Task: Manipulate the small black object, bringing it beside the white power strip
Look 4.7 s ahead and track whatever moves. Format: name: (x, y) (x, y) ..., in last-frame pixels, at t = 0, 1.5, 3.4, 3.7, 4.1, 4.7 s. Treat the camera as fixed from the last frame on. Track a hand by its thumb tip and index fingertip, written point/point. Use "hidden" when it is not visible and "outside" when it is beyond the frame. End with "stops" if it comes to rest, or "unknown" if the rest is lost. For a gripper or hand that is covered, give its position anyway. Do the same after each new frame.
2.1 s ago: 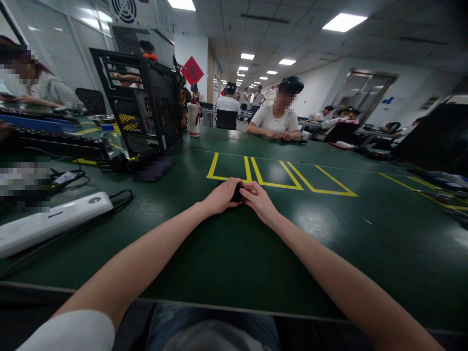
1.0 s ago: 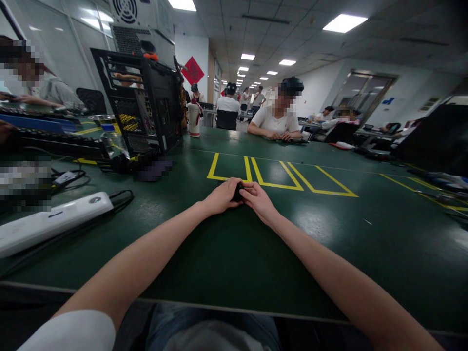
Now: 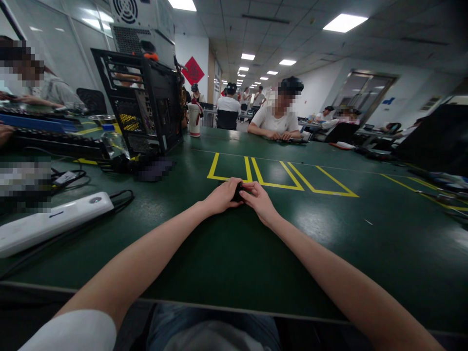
small black rounded object: (238, 192) (235, 180) hidden hidden (186, 200) (236, 183)
left hand: (241, 203)/(244, 183) (244, 188)/(236, 177) unknown
right hand: (242, 193)/(243, 187) (251, 196)/(251, 189) (359, 257)/(358, 249) (346, 259)/(345, 251) (282, 242)/(277, 234) (237, 182)/(237, 181)

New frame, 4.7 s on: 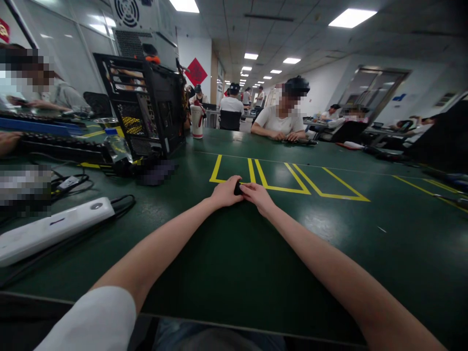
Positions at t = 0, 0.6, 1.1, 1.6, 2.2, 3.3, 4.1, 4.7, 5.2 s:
small black rounded object: (238, 188) (235, 196) (237, 198) (236, 199) (236, 201) (236, 202) (235, 201) (238, 203) (238, 204)
left hand: (242, 198)/(242, 180) (239, 209)/(243, 186) (240, 211)/(245, 189) (240, 213)/(245, 191) (239, 213)/(244, 191) (238, 214)/(243, 193) (239, 214)/(243, 192) stops
right hand: (240, 188)/(239, 186) (241, 201)/(240, 190) (243, 199)/(244, 193) (242, 204)/(242, 195) (240, 206)/(242, 196) (239, 208)/(241, 197) (241, 203)/(242, 196) (244, 204)/(246, 198) (244, 206)/(246, 199)

